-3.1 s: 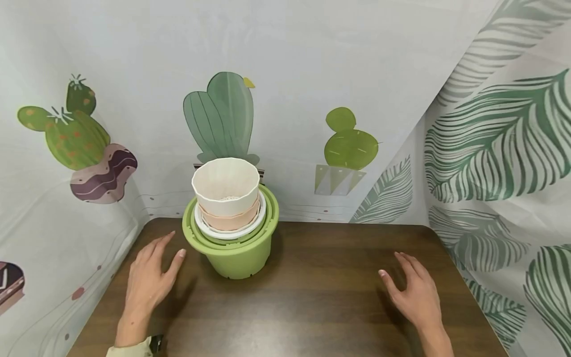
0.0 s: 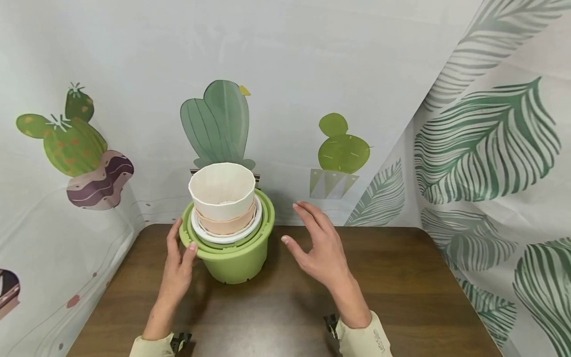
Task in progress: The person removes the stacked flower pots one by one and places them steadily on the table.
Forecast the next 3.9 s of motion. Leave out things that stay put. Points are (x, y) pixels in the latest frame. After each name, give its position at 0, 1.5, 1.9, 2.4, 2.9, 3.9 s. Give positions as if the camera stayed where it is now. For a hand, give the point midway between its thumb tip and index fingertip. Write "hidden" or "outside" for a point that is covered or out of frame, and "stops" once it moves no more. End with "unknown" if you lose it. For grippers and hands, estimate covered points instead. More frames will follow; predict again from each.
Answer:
right hand: (289, 222) (240, 202) (232, 207) (232, 209) (230, 207) (232, 201)

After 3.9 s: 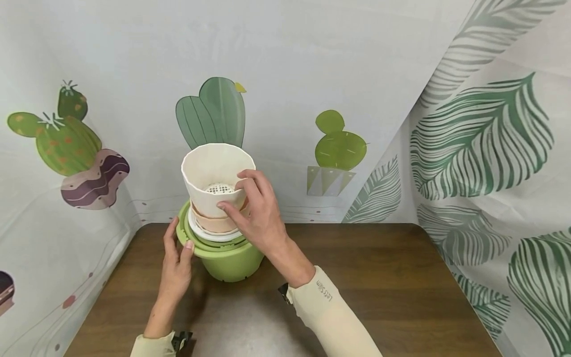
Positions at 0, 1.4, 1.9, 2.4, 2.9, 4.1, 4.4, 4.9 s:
small white flower pot: (219, 179) (236, 172) (253, 173) (269, 176) (283, 179) (302, 193) (304, 200) (306, 212)
right hand: (228, 199) (245, 200) (261, 203) (276, 208) (289, 210) (305, 220) (307, 227) (309, 237)

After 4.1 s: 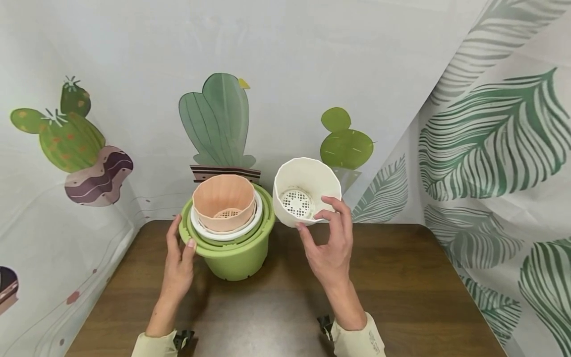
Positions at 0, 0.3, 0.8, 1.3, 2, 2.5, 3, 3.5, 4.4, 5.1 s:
small white flower pot: (306, 192) (309, 200) (310, 212) (308, 216) (306, 222) (304, 225) stops
right hand: (309, 221) (311, 227) (313, 238) (312, 239) (309, 241) (307, 244) (307, 245) (307, 243) (307, 242) (308, 236)

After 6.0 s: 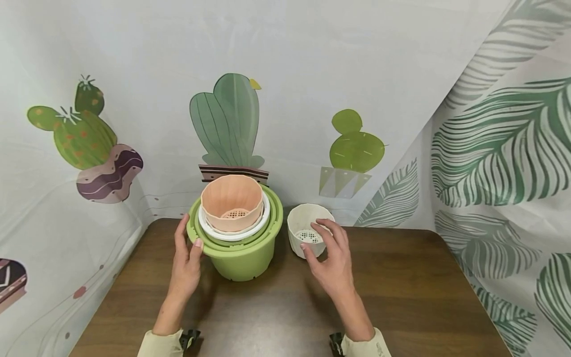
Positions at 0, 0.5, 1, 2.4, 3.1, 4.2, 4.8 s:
right hand: (308, 235) (297, 235) (285, 235) (250, 220) (238, 220) stops

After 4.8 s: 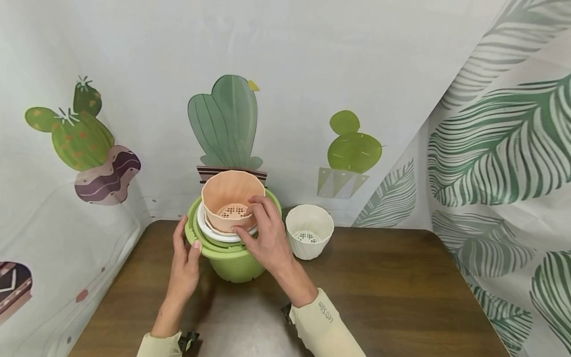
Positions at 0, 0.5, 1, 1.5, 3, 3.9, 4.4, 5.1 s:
small peach flower pot: (233, 201) (234, 200) (235, 196) (238, 193) (267, 187) (294, 192) (311, 195) (331, 202)
right hand: (241, 222) (241, 219) (243, 217) (246, 217) (271, 221) (296, 224) (312, 225) (330, 233)

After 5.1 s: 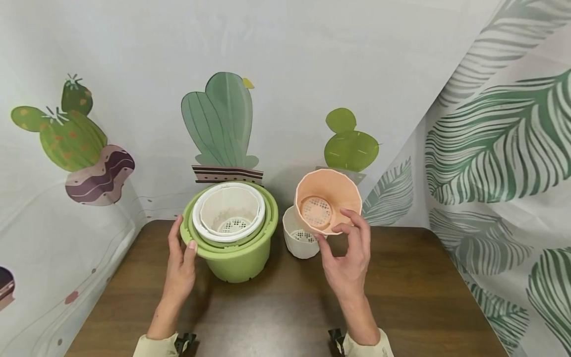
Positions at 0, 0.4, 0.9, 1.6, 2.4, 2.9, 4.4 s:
small peach flower pot: (327, 201) (335, 203) (351, 205) (367, 212) (363, 223) (361, 225) (357, 229)
right hand: (327, 233) (334, 233) (351, 233) (366, 236) (362, 242) (361, 243) (354, 243)

